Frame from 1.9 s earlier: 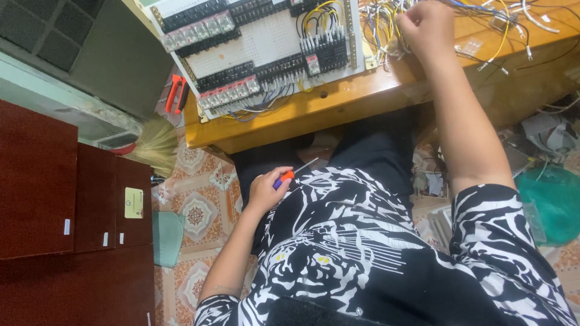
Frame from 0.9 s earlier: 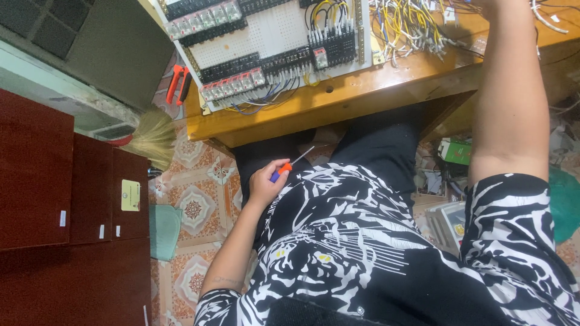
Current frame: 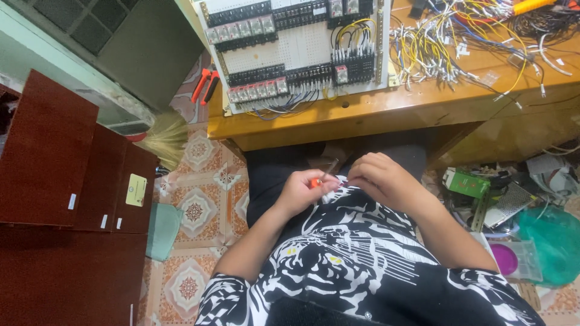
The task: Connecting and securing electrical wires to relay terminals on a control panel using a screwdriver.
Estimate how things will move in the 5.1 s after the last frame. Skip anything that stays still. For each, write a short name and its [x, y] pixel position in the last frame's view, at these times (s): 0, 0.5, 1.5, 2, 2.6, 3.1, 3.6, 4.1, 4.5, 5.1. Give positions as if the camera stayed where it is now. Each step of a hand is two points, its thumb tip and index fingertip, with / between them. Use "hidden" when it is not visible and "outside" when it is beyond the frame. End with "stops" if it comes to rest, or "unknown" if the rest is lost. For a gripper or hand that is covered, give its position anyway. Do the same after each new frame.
orange and purple screwdriver: [316, 182] [317, 184] [314, 194] [320, 191] [323, 195] [306, 187] [305, 188] [311, 188] [316, 188] [317, 187]
short red wire: [344, 183] [339, 176] [344, 178] [345, 187] [355, 181] [336, 174] [345, 182] stops
left hand: [339, 187]/[338, 181] [339, 187]/[338, 185] [338, 200]/[336, 199] [341, 200]/[341, 193] [348, 201]/[349, 192] [329, 187]/[320, 188] [325, 186]/[318, 191] [334, 190]/[323, 193] [338, 191]/[328, 191] [340, 191]/[332, 191]
right hand: [348, 180]/[348, 179] [346, 175]/[343, 170] [345, 172]/[339, 164] [345, 183]/[338, 176] [356, 176]/[353, 166] [349, 176]/[337, 167] [352, 195]/[347, 189] [357, 175]/[355, 176] [347, 184]/[343, 184] [351, 184]/[344, 177]

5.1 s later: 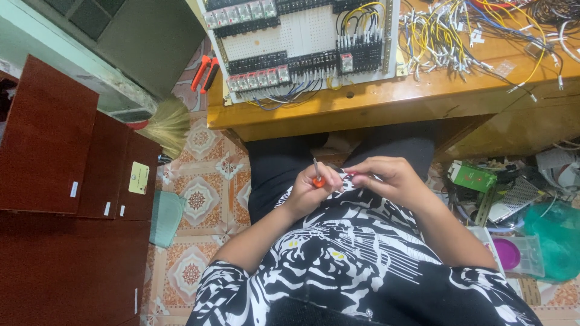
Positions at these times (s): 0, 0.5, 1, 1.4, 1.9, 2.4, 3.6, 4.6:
orange and purple screwdriver: [319, 180] [317, 177] [332, 171] [326, 109] [346, 59] [349, 53] [345, 56] hidden
short red wire: [351, 173] [353, 168] [391, 131] [407, 84] [364, 32] [358, 34] [360, 22] [363, 19]
left hand: [342, 185]/[334, 184] [339, 178]/[330, 177] [337, 186]/[333, 164] [323, 122]/[322, 111] [345, 67]/[341, 61] [347, 66]/[350, 58] [377, 71]/[401, 46] [391, 75]/[415, 18]
right hand: [353, 178]/[347, 171] [335, 188]/[333, 175] [400, 126]/[397, 123] [412, 80]/[424, 73] [363, 32]/[365, 30] [356, 37]/[358, 33] [354, 41]/[354, 31] [359, 35]/[352, 25]

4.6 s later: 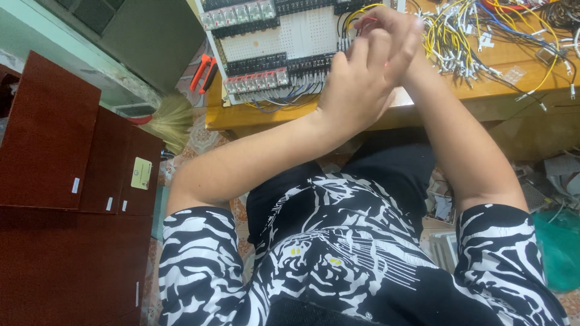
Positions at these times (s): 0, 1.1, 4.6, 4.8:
short red wire: [367, 20] [369, 20] hidden [356, 36]
left hand: [394, 80]/[420, 24] [409, 83]/[397, 29] [354, 70]/[339, 66] [361, 72]/[346, 67]

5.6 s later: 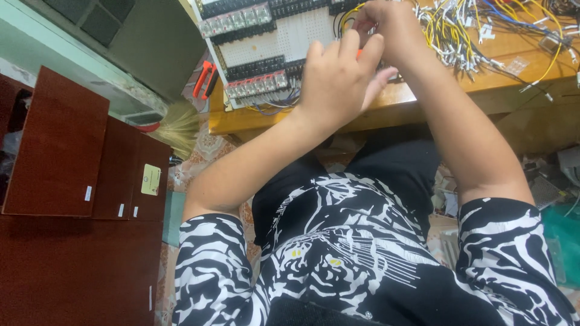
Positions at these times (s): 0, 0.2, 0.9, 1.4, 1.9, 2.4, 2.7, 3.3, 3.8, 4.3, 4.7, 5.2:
orange and purple screwdriver: [360, 54] [367, 67] [364, 63] [365, 65] [367, 67] [367, 63] [369, 64] [356, 51] hidden hidden hidden [357, 66]
short red wire: [356, 24] [358, 26] [359, 24] [359, 23] [358, 23] [357, 23] [356, 22] [359, 26] [359, 20] [358, 18] [361, 15] [378, 20]
left hand: [381, 66]/[369, 50] [365, 68]/[385, 52] [358, 58]/[379, 39] [364, 56]/[388, 37] [372, 68]/[385, 50] [381, 69]/[380, 51] [363, 69]/[380, 57] [371, 54]/[368, 36] [360, 59]/[374, 50] [358, 69]/[378, 56] [359, 75]/[378, 62] [359, 82]/[357, 72]
right hand: [369, 36]/[356, 33] [366, 41]/[355, 35] [366, 41]/[355, 33] [363, 38]/[355, 35] [365, 37]/[355, 34] [357, 38]/[355, 34] [363, 40]/[355, 34] [359, 33]/[352, 32] [361, 35]/[352, 26] [356, 20]/[359, 21] [362, 29]/[362, 19] [384, 35]/[387, 30]

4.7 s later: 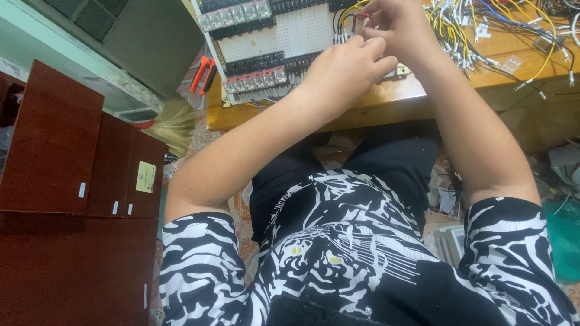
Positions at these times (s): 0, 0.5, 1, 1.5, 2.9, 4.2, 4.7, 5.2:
orange and purple screwdriver: hidden [359, 66] [360, 37] [335, 65] hidden [381, 57] [377, 58] [373, 59]
short red wire: [362, 15] [379, 20] [376, 21] [367, 25] [370, 10] [368, 11] stops
left hand: [360, 75]/[380, 62] [361, 83]/[359, 72] [360, 59]/[357, 47] [334, 84]/[329, 74] [392, 62]/[411, 46] [407, 69]/[406, 35] [400, 63]/[391, 20] [390, 71]/[396, 39]
right hand: [362, 29]/[363, 19] [386, 35]/[388, 30] [374, 35]/[381, 23] [373, 29]/[376, 27] [365, 29]/[373, 22] [372, 28]/[375, 24] stops

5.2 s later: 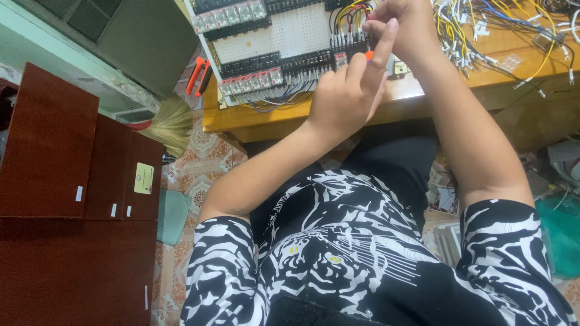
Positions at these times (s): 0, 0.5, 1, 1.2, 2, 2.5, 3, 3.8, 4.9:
orange and purple screwdriver: [369, 56] [368, 68] [334, 66] [329, 71] [341, 82] [347, 62] [350, 60] [356, 58] hidden
short red wire: [360, 7] [360, 14] [362, 18] [362, 21] [362, 13] [365, 17] [364, 22] [369, 21] [358, 11]
left hand: [386, 68]/[391, 36] [386, 88]/[375, 71] [341, 73]/[325, 61] [334, 78]/[319, 63] [349, 88]/[333, 74] [347, 81]/[336, 61] [351, 81]/[339, 62] [356, 81]/[347, 62] [396, 61]/[393, 55]

